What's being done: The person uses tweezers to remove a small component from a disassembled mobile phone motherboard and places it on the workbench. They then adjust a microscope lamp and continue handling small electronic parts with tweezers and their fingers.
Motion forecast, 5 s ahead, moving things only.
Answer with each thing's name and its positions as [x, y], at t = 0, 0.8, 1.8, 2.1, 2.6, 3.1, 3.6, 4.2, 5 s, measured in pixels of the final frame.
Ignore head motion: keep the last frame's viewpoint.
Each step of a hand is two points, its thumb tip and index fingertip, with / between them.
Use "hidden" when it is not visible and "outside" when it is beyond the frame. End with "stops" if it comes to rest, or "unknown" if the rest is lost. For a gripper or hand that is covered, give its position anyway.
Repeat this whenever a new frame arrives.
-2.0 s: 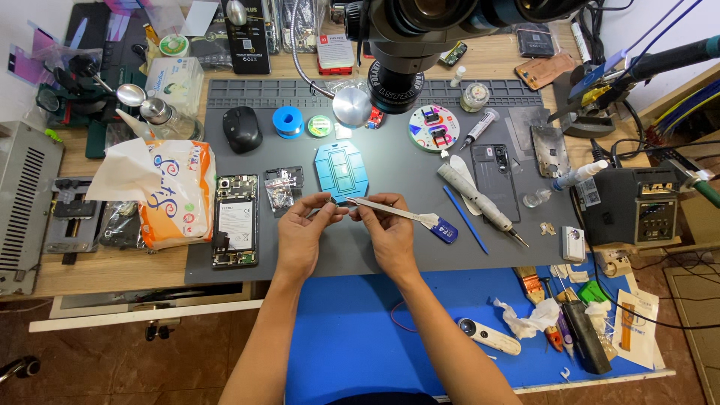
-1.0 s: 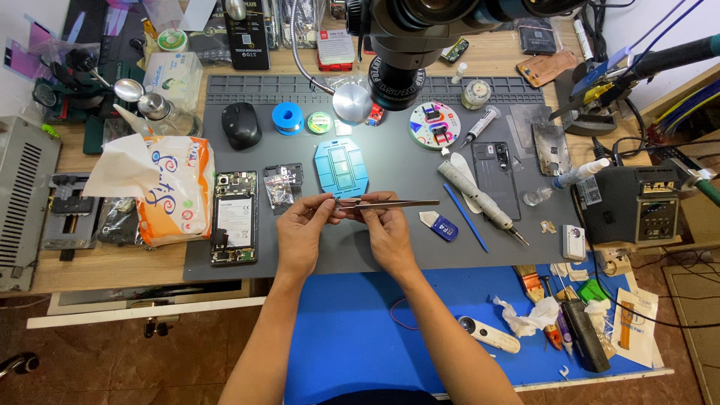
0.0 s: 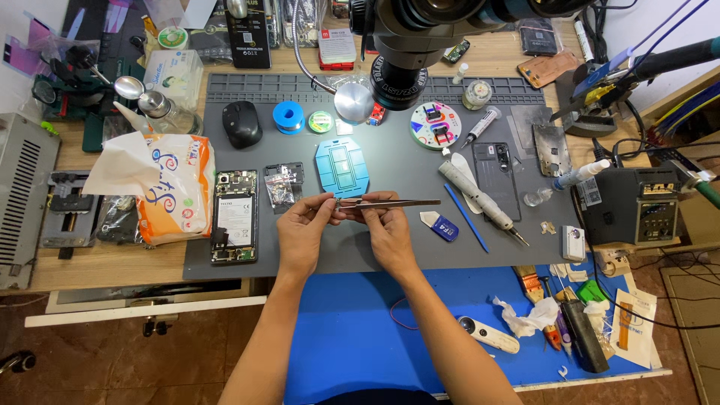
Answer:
metal tweezers: [390, 204] [390, 204] [389, 199] [388, 199] [397, 220] [390, 225] [381, 223] [390, 233] [391, 241]
right hand: [364, 202]/[362, 197] [363, 202]/[362, 197] [359, 202]/[358, 198] [360, 202]/[358, 197] [365, 206]/[364, 196] [364, 208]/[357, 194] [360, 217]/[360, 198] [362, 224]/[361, 207] [360, 226]/[357, 211]

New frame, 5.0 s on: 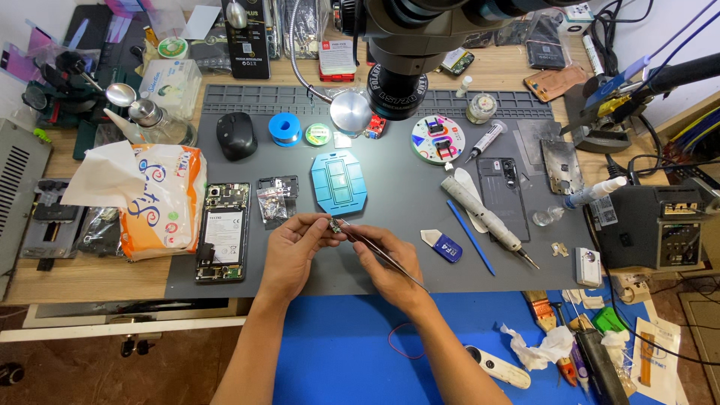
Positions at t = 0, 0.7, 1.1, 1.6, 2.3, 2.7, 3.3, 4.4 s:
metal tweezers: [387, 259] [387, 259] [386, 260] [382, 272] [382, 274] [390, 272] [344, 257] [346, 244]
small phone circuit component: [335, 226] [334, 225] [335, 226] [334, 226] [334, 227] [337, 230] [242, 217] hidden
left hand: [323, 222]/[329, 216] [321, 221]/[329, 217] [322, 220]/[330, 218] [321, 219]/[329, 218] [322, 220]/[329, 217] [327, 223]/[335, 220] [228, 217]/[234, 219] [254, 210]/[256, 210]
right hand: [353, 242]/[350, 226] [354, 241]/[351, 226] [355, 242]/[351, 228] [348, 248]/[341, 232] [348, 249]/[340, 233] [354, 244]/[348, 230] [308, 238]/[302, 226] [312, 231]/[301, 212]

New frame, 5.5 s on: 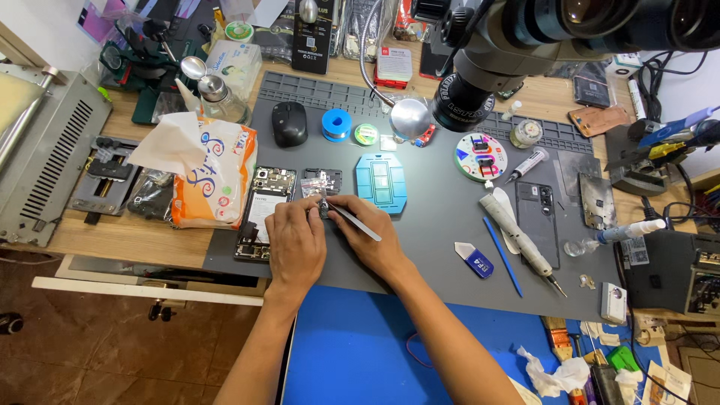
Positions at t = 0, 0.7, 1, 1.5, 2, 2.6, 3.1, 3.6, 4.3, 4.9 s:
metal tweezers: [354, 222] [425, 203] [488, 221] [500, 250] stops
small phone circuit component: [324, 207] [366, 202] [383, 200] [411, 197] [430, 150] [426, 156] [407, 147] [402, 150] [412, 156] [430, 158]
left hand: [314, 209]/[315, 212] [321, 211]/[322, 211] [322, 211]/[324, 211] [407, 190]/[405, 192] [426, 148]/[425, 155] [418, 156]/[418, 153] [393, 151]/[391, 151] [392, 148]/[391, 148] [400, 154]/[399, 154] [417, 163]/[422, 148]
right hand: [332, 209]/[328, 199] [400, 201]/[392, 207] [490, 230]/[494, 229] [441, 216]/[442, 210] [435, 156]/[438, 150] [435, 158]/[436, 154] [415, 152]/[414, 148] [411, 155]/[412, 148] [424, 157]/[423, 152] [440, 161]/[436, 165]

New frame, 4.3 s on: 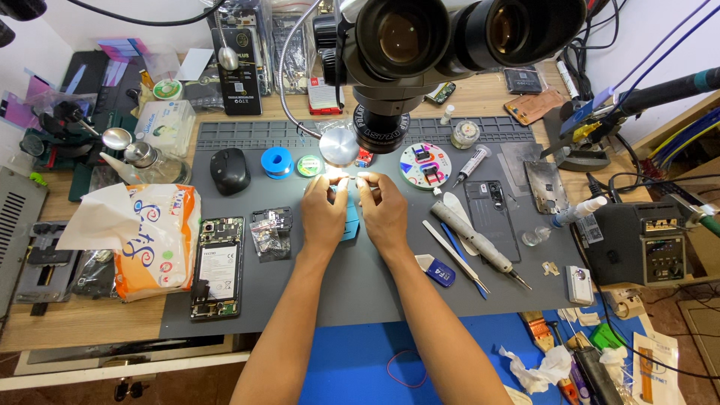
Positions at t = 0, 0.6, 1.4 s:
small phone circuit component: [352, 182] [370, 181] [370, 186]
left hand: [341, 182]/[340, 182] [358, 189]/[360, 173] [362, 199]/[365, 184]
right hand: [362, 182]/[362, 176] [380, 182]/[378, 186] [381, 187]/[382, 189]

